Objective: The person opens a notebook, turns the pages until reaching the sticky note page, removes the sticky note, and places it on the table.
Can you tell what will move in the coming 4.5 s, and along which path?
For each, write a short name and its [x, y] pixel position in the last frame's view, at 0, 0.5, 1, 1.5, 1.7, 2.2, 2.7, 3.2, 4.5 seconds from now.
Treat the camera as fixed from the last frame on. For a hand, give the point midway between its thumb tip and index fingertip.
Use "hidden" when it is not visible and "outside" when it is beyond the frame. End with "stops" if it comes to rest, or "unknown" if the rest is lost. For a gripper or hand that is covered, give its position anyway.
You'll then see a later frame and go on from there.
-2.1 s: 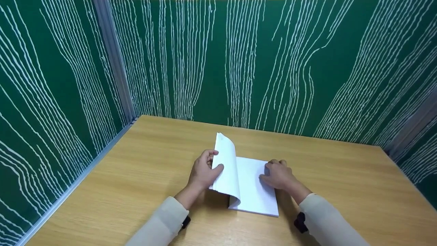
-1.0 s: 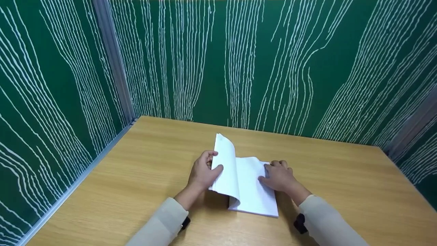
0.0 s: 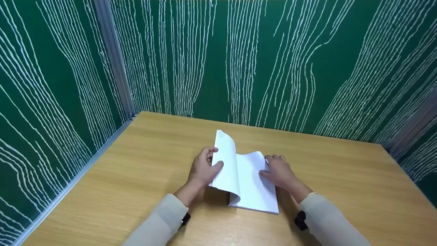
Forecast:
right hand: [271, 163] [271, 158] [274, 150] [271, 155] [268, 157] [265, 162] [256, 164] [254, 167] [247, 171]

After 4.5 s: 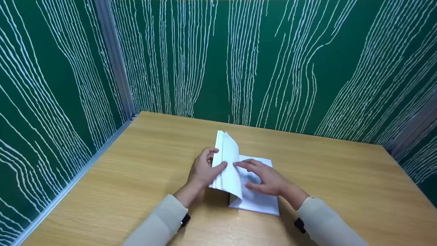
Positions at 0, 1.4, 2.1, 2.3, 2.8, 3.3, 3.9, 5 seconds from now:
right hand: [248, 172] [269, 166] [270, 168] [270, 168] [271, 169] [270, 169] [268, 167] [269, 160]

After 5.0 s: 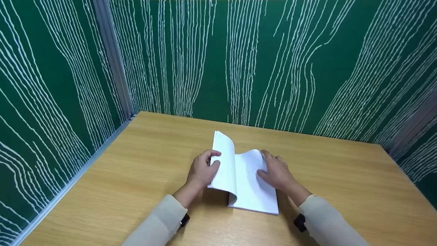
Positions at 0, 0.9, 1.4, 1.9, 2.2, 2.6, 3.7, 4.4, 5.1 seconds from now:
right hand: [268, 160] [273, 149] [263, 159] [259, 167] [256, 170] [251, 171] [265, 165] [267, 168] [266, 169]

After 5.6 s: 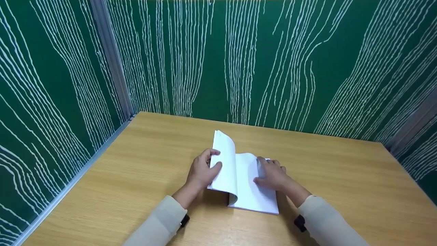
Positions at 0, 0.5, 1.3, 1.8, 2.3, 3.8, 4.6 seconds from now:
right hand: [264, 167] [262, 166] [270, 157] [274, 150] [267, 159] [248, 169] [247, 170]

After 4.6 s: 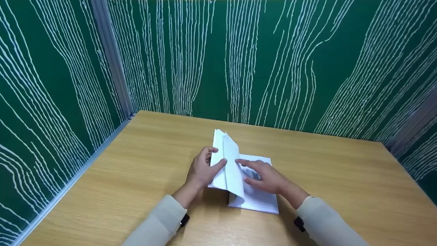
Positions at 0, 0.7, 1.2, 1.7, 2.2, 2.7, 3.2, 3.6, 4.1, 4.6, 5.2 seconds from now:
right hand: [247, 169] [260, 163] [267, 166] [268, 166] unknown

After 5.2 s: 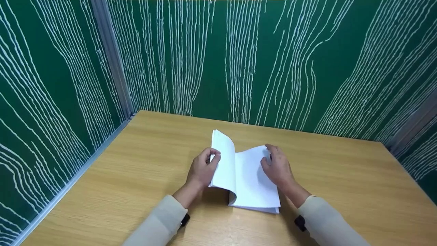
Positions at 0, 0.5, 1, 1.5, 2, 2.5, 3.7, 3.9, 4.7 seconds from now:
right hand: [272, 150] [276, 146] [270, 152] [268, 154] [258, 163] [252, 166] [249, 167] [257, 162] [267, 165]

